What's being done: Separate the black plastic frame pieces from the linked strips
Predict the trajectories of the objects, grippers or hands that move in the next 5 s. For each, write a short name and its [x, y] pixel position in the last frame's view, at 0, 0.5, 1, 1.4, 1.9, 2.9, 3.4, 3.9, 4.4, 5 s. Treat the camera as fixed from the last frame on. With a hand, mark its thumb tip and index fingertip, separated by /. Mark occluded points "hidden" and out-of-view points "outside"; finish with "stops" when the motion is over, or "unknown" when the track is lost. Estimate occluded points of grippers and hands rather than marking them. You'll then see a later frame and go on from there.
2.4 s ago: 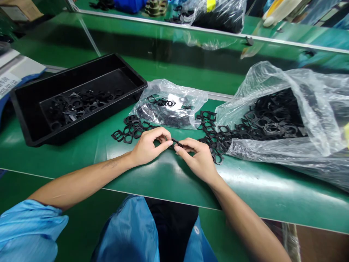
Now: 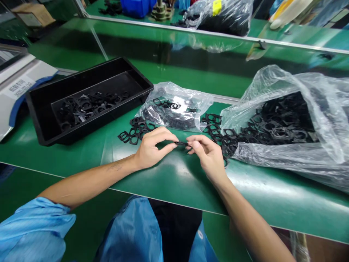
left hand: [177, 142]/[178, 143] [179, 145]/[178, 146] [181, 146]/[177, 145] [182, 146]/[177, 144] [181, 146]/[179, 144] [181, 140]/[178, 140] [183, 144]/[180, 143] [182, 150]/[180, 145] [182, 148]/[179, 145] [183, 144]/[176, 141]
right hand: [188, 141]/[186, 142] [186, 145]/[185, 145] [185, 147]/[188, 148] [182, 145]/[183, 146] [183, 146]/[184, 147] [184, 144]/[190, 148] stops

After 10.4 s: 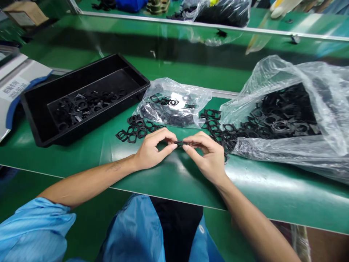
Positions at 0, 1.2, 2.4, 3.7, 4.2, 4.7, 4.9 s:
right hand: [183, 144]/[182, 141] [179, 146]/[179, 147] [182, 146]/[181, 149] [182, 146]/[182, 150] [182, 145]/[183, 149] [182, 145]/[181, 144] [184, 147]/[180, 142]

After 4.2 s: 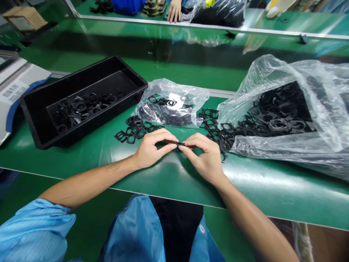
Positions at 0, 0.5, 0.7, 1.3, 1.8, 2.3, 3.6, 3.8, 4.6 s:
black plastic frame piece: [179, 144] [178, 145] [179, 146] [178, 147] [178, 144] [180, 143] [179, 150] stops
left hand: [177, 144]/[177, 143] [174, 143]/[175, 145] [174, 144]/[176, 146] [174, 145]/[176, 147] [177, 145]/[176, 144] [175, 144]/[175, 144] [178, 152]/[181, 150] stops
right hand: [180, 144]/[181, 149] [181, 145]/[179, 143] [182, 146]/[178, 141] [181, 146]/[178, 147] [181, 143]/[184, 144] [184, 142]/[185, 142] [177, 149]/[176, 149] [178, 148]/[176, 149] [179, 151]/[176, 155]

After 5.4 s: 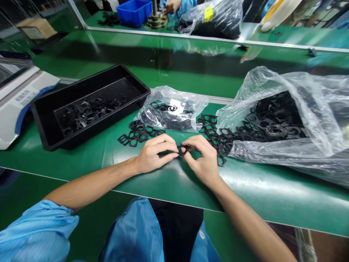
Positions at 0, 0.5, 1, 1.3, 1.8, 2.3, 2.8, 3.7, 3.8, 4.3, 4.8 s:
black plastic frame piece: [182, 151] [177, 147] [142, 140] [105, 110] hidden hidden hidden hidden hidden hidden hidden
black plastic frame with round hole: [157, 133] [157, 133] [157, 133] [157, 133] [157, 133] [168, 140] [172, 135] [178, 146] [178, 148] [177, 142] [179, 146]
black plastic frame piece: hidden hidden hidden hidden hidden [201, 148] [187, 145] [182, 145] [182, 147] [182, 141] [180, 145]
left hand: [178, 153]/[178, 152] [172, 148]/[173, 148] [148, 142]/[147, 136] [105, 111]/[104, 106] [141, 140]/[142, 132] [170, 146]/[174, 139] [172, 138]/[174, 132] [176, 148]/[180, 139] [177, 149]/[180, 142] [176, 145]/[177, 138] [175, 146]/[179, 141]
right hand: [184, 147]/[182, 147] [182, 149]/[179, 145] [178, 151]/[174, 147] [177, 151]/[173, 152] [176, 151]/[172, 153] [203, 153]/[200, 148] [188, 146]/[187, 150] [183, 140]/[182, 138] [182, 139]/[182, 139] [182, 143]/[187, 138] [181, 142]/[184, 143]

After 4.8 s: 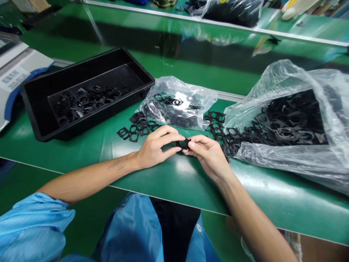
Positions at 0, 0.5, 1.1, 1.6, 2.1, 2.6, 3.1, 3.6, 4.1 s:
left hand: [179, 145]/[185, 139] [179, 145]/[185, 138] [178, 142]/[176, 141] [176, 145]/[175, 141] [174, 146]/[176, 145] [174, 143]/[173, 143] [178, 143]/[177, 141] stops
right hand: [188, 142]/[189, 142] [188, 142]/[189, 142] [186, 143]/[188, 145] [184, 150]/[188, 153] [186, 151]/[191, 153] [183, 150]/[188, 155] [188, 145]/[188, 146] [186, 147]/[186, 149] [185, 143]/[192, 151]

